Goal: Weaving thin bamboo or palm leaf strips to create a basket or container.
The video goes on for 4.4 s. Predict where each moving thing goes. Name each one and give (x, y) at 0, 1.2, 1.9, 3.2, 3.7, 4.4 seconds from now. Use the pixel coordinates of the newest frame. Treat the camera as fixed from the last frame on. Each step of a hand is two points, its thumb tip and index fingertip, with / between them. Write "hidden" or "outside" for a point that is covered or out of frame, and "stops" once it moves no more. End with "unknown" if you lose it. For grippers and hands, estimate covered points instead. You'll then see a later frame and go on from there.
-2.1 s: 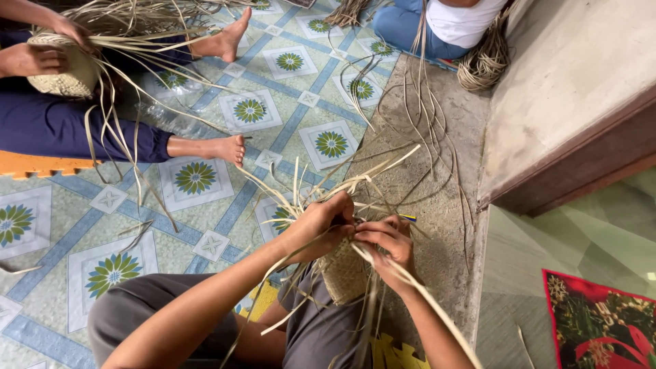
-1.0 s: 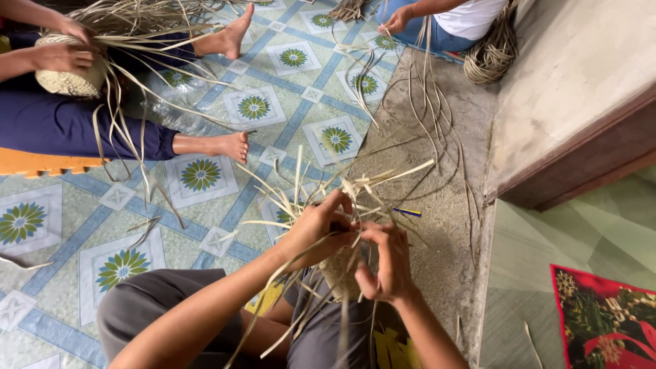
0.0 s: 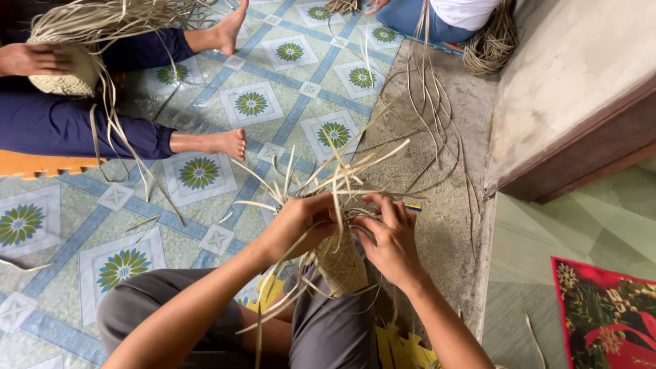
left hand: (333, 228)/(336, 220) (339, 215)/(345, 210) (340, 221)/(338, 214) (347, 219)/(346, 220) (352, 223)/(350, 225) (348, 235)/(340, 224)
right hand: (356, 229)/(358, 224) (397, 234)/(387, 227) (350, 231)/(351, 220) (349, 228)/(352, 222) (347, 231)/(350, 224) (360, 228)/(353, 226)

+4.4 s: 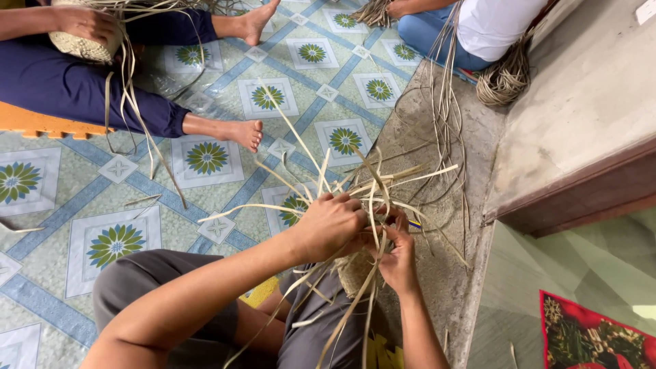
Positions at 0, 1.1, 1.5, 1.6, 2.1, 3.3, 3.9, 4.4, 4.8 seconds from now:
left hand: (360, 239)/(352, 227) (367, 227)/(368, 230) (361, 229)/(364, 231) (358, 230)/(363, 229) (356, 231)/(370, 221) (358, 232)/(355, 230) (351, 222)/(353, 221) (351, 219)/(354, 220) (349, 217)/(347, 223)
right hand: (372, 233)/(365, 231) (362, 235)/(364, 230) (356, 235)/(362, 230) (357, 236)/(364, 232) (354, 243)/(363, 232) (344, 242)/(364, 204) (363, 227)/(364, 217) (374, 216)/(373, 222) (377, 224)/(383, 218)

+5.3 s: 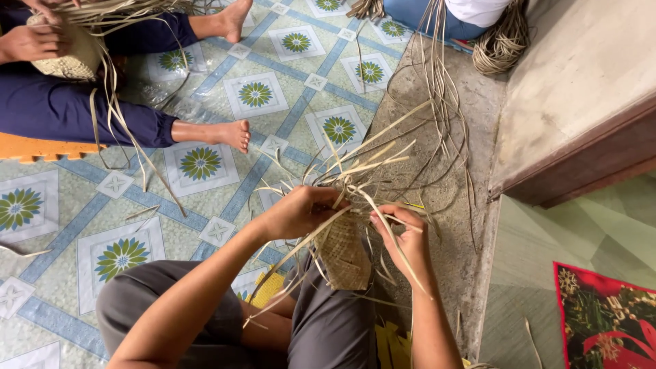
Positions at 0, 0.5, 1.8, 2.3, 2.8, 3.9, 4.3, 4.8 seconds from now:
left hand: (335, 214)/(342, 214) (340, 217)/(345, 218) (347, 223)/(349, 225) (351, 220)/(355, 219) (345, 217)/(355, 215) (355, 225)/(356, 225) stops
right hand: (370, 217)/(370, 213) (360, 228)/(362, 216) (360, 228)/(359, 218) (352, 225)/(363, 223) (356, 261)/(361, 256) (371, 228)/(368, 224) (368, 230)/(369, 225) (378, 224)/(366, 222)

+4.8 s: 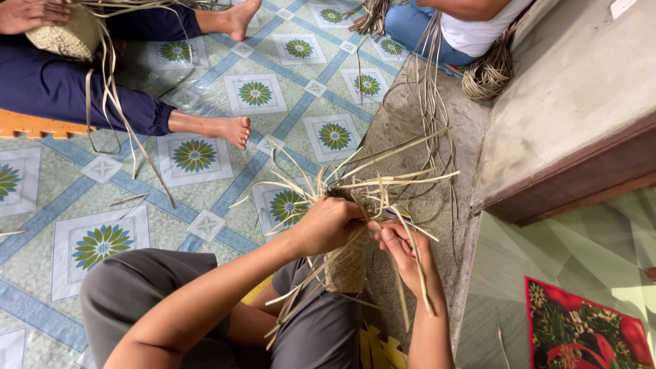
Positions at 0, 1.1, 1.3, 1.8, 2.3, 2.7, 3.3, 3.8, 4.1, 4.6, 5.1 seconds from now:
left hand: (361, 228)/(360, 227) (360, 229)/(359, 230) (361, 229)/(360, 231) (361, 229)/(358, 234) (364, 227)/(356, 230) (367, 226)/(362, 232) (361, 231)/(362, 220) (368, 234)/(370, 230) (365, 229)/(364, 214) stops
right hand: (382, 230)/(370, 227) (376, 231)/(379, 219) (372, 233)/(377, 217) (371, 226)/(379, 220) (376, 235)/(384, 229) (372, 241)/(381, 238) (368, 243)/(379, 236) (379, 238)/(379, 233) (435, 231)/(392, 221) (376, 241)/(384, 233) (360, 250)/(367, 247)

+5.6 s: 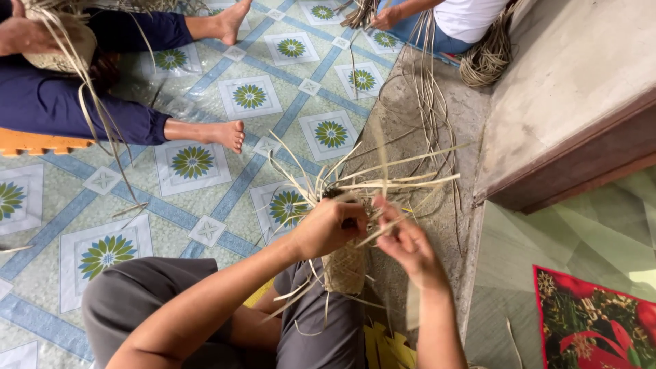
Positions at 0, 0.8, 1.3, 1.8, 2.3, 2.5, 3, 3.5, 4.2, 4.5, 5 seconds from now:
left hand: (365, 234)/(365, 229) (361, 235)/(374, 226) (360, 228)/(368, 226) (360, 228)/(361, 223) (362, 229)/(367, 224) (364, 229)/(367, 222) (362, 227)/(363, 216) (362, 231)/(365, 211) (361, 237)/(365, 235) (359, 231)/(366, 226) (359, 234)/(363, 228)
right hand: (378, 232)/(385, 200) (372, 240)/(376, 234) (370, 243)/(375, 232) (368, 244)/(371, 236) (362, 233)/(368, 224) (363, 233)/(368, 226) (358, 237)/(359, 236) (365, 226)/(369, 217) (367, 222)/(375, 174) (385, 234)/(380, 180) (367, 230)/(380, 181)

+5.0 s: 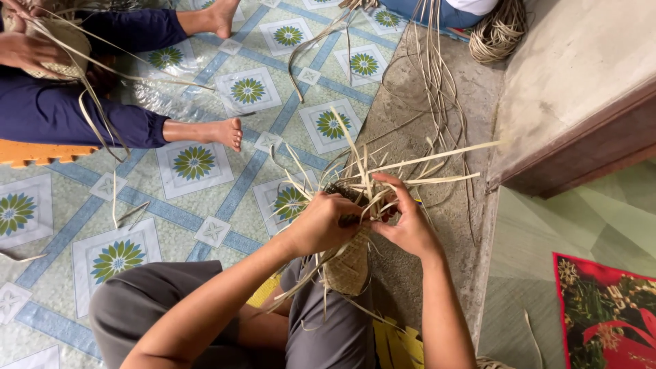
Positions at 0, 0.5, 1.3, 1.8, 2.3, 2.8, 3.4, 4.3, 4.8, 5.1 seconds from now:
left hand: (357, 229)/(360, 222) (357, 216)/(356, 215) (319, 171)/(316, 166) (347, 215)/(337, 213) (337, 219)/(335, 216) (339, 219)/(338, 217) (334, 216)/(335, 218) (330, 219)/(326, 215) (326, 221)/(327, 220) (330, 223)/(331, 222)
right hand: (365, 223)/(374, 171) (367, 219)/(370, 172) (366, 213)/(373, 165) (361, 216)/(358, 167) (362, 214)/(354, 170) (379, 215)/(391, 175) (463, 258)/(487, 258) (357, 234)/(360, 230) (346, 254)/(348, 250) (358, 254)/(362, 245)

